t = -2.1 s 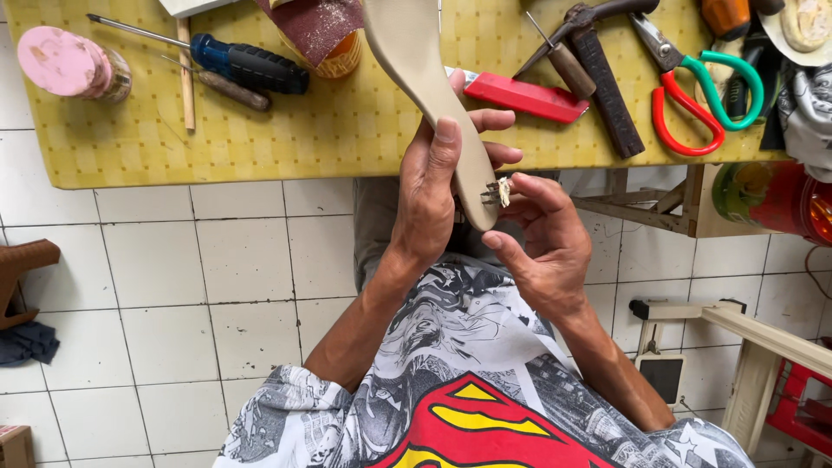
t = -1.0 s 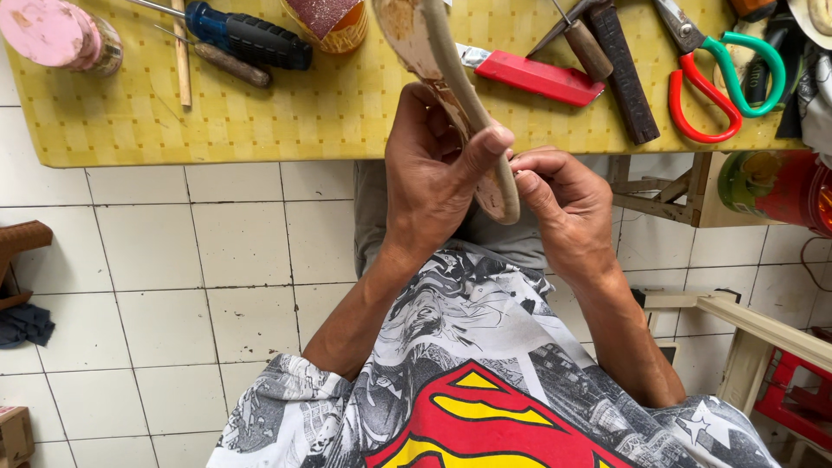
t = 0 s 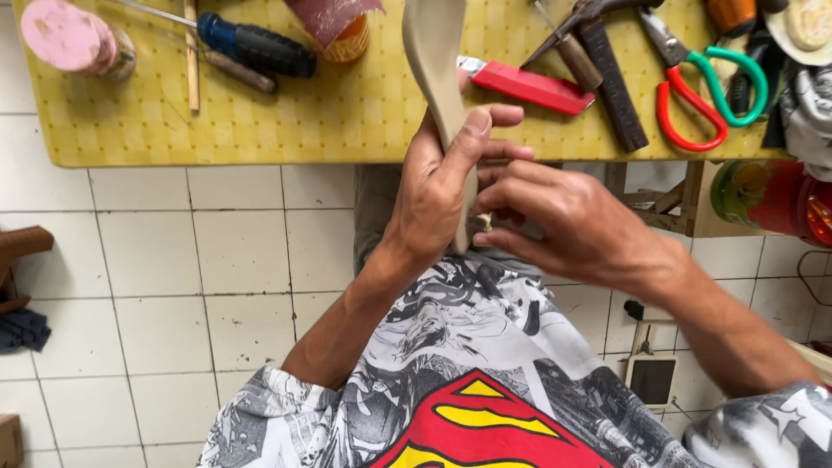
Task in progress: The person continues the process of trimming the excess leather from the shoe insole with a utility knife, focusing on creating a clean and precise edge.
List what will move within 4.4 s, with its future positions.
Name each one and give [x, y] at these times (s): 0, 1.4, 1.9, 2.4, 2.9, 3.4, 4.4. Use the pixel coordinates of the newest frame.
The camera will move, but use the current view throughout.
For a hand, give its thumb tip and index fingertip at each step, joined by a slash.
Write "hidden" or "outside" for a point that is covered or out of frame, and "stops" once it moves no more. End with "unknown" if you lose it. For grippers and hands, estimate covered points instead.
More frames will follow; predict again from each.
beige leather insole: [443, 91] [368, 32] [374, 28] [375, 18] [376, 26] [371, 21] [371, 9]
small heel tip with nails: [482, 222] outside stops
left hand: [480, 129]/[468, 76] [409, 90]/[434, 66] [411, 92]/[443, 89] [411, 90]/[438, 87] [415, 89]/[446, 93] [416, 88]/[437, 71] [419, 75]/[452, 86]
right hand: [480, 250]/[486, 219] outside outside outside outside outside outside

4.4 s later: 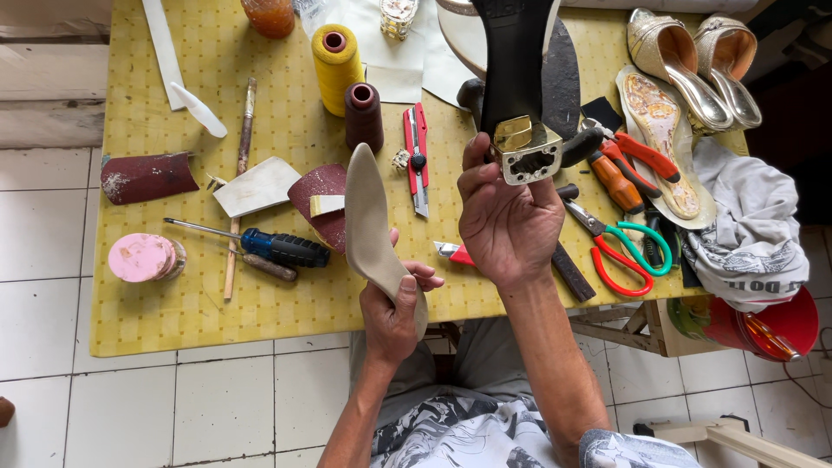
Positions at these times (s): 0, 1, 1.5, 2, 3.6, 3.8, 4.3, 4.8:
beige leather insole: [374, 237] [374, 238] [372, 235] [372, 233] [354, 260] [352, 266] [344, 254] [340, 238]
strappy sandal with black sole and jeweled gold heel: [514, 65] [510, 96] [470, 115] [460, 123] hidden hidden hidden [442, 154]
left hand: [411, 278]/[435, 279] [412, 280]/[434, 277] [411, 281]/[415, 251] [411, 285]/[400, 243] [370, 286]/[389, 243] [366, 290]/[387, 247] [359, 285]/[377, 240] [363, 280]/[384, 239]
right hand: [540, 170]/[499, 142] [514, 217]/[597, 170] [475, 213]/[545, 174] [469, 216]/[521, 180] unknown

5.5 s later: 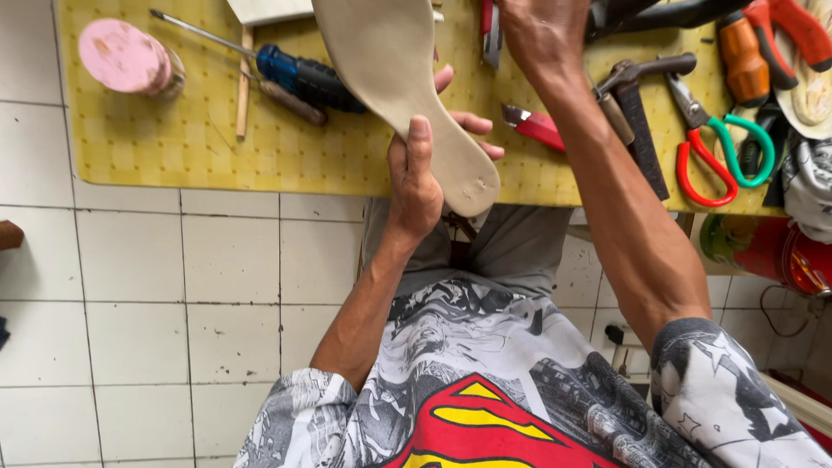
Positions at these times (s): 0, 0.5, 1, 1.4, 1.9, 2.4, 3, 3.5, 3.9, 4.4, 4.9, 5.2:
beige leather insole: [397, 81] [409, 121] [384, 261] [296, 291] [338, 252] [460, 175] [455, 163] [497, 188] outside outside outside outside
left hand: [419, 128]/[447, 80] [415, 147]/[446, 95] [410, 303]/[429, 228] [330, 328]/[349, 268] [366, 300]/[388, 247] [460, 222]/[492, 190] [451, 220]/[495, 186] [509, 203]/[499, 180] [513, 156]/[512, 130] [519, 153]/[515, 135] [522, 147]/[519, 131] [523, 144]/[520, 131]

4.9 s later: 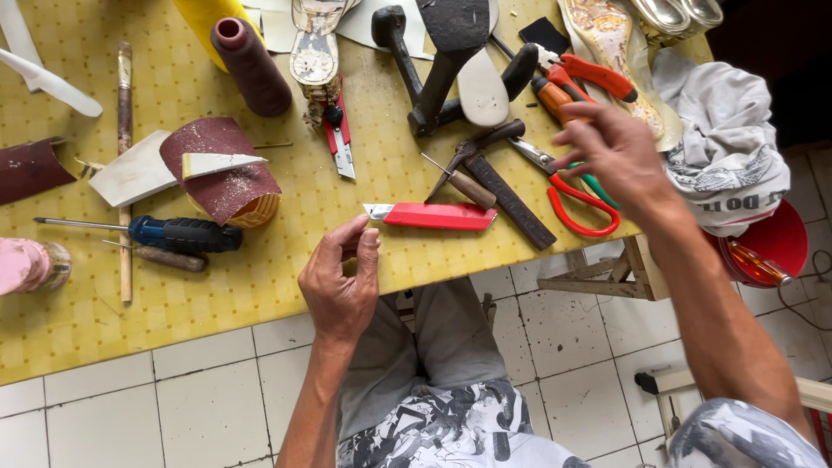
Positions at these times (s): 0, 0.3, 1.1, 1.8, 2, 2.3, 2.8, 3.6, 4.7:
beige leather insole: [480, 81] [480, 81] [480, 81] [480, 81] [480, 81] [480, 81] [480, 81] outside [420, 200]
strappy sandal with black sole and jeweled gold heel: [316, 29] [316, 29] [316, 29] [316, 29] [316, 29] [316, 29] [316, 29] outside [226, 22]
left hand: [373, 241]/[366, 228] [375, 238]/[369, 227] [378, 238]/[373, 228] [377, 239]/[373, 227] [377, 238]/[373, 226] [378, 239]/[374, 228] [366, 202]/[356, 183] [338, 64]/[312, 28] [297, 115]/[269, 88]
right hand: [573, 131]/[566, 113] [639, 116]/[660, 85] [562, 128]/[561, 99] [495, 133]/[508, 123] [547, 113]/[558, 101] [637, 85]/[633, 83] [482, 121]/[499, 86] [547, 100]/[577, 51] [536, 324]/[535, 262]

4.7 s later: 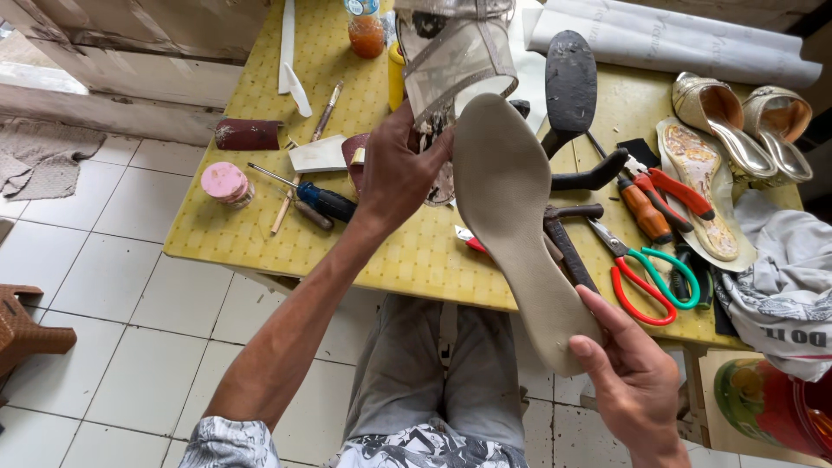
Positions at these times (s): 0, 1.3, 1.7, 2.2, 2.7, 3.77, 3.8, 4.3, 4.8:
beige leather insole: [514, 221] [457, 218] [452, 215] [449, 205] [435, 229] [468, 264] [470, 265] hidden hidden
strappy sandal with black sole and jeweled gold heel: [449, 78] [414, 128] [431, 153] [435, 169] [422, 206] [426, 233] [426, 234] [435, 251] [440, 253]
left hand: [462, 136]/[451, 118] [412, 239]/[423, 173] [407, 241]/[451, 228] [422, 253]/[454, 232] [415, 218]/[448, 206] [442, 276]/[409, 245] [441, 276]/[411, 249] [444, 272]/[443, 275] [450, 264]/[459, 260]
right hand: [578, 349]/[591, 302] [517, 319]/[523, 277] [500, 320]/[511, 281] [483, 309]/[489, 268] [462, 303]/[480, 247] [483, 317]/[480, 282] [485, 317]/[481, 284] [488, 319]/[459, 311] [479, 316]/[481, 266]

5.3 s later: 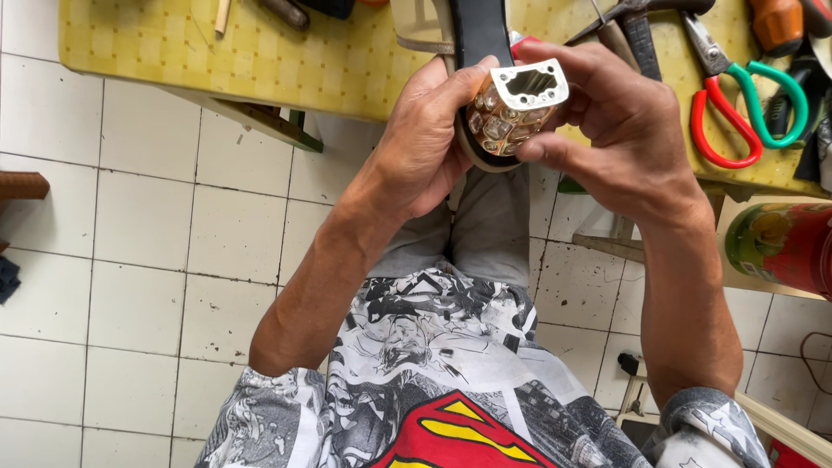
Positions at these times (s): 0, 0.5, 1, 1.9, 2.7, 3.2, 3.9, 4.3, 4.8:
beige leather insole: hidden hidden hidden hidden [509, 59] [584, 17] [596, 94] [593, 98] [520, 185]
strappy sandal with black sole and jeweled gold heel: [484, 45] [497, 32] [500, 39] [503, 38] [549, 72] [547, 137] [537, 183] [533, 196] [512, 214]
left hand: [492, 66]/[487, 87] [508, 51]/[511, 74] [515, 55]/[506, 84] [520, 126]/[506, 125] [526, 183]/[531, 177] [499, 240]/[511, 230] [488, 261]/[480, 257] [480, 276]/[479, 276] [464, 283]/[446, 278]
right hand: [525, 163]/[531, 51] [522, 182]/[554, 41] [534, 177]/[556, 62] [520, 216]/[534, 138] [595, 176]/[604, 113] [656, 103]/[667, 5] [630, 125]/[657, 88] [614, 137]/[651, 100] [576, 147]/[596, 128]

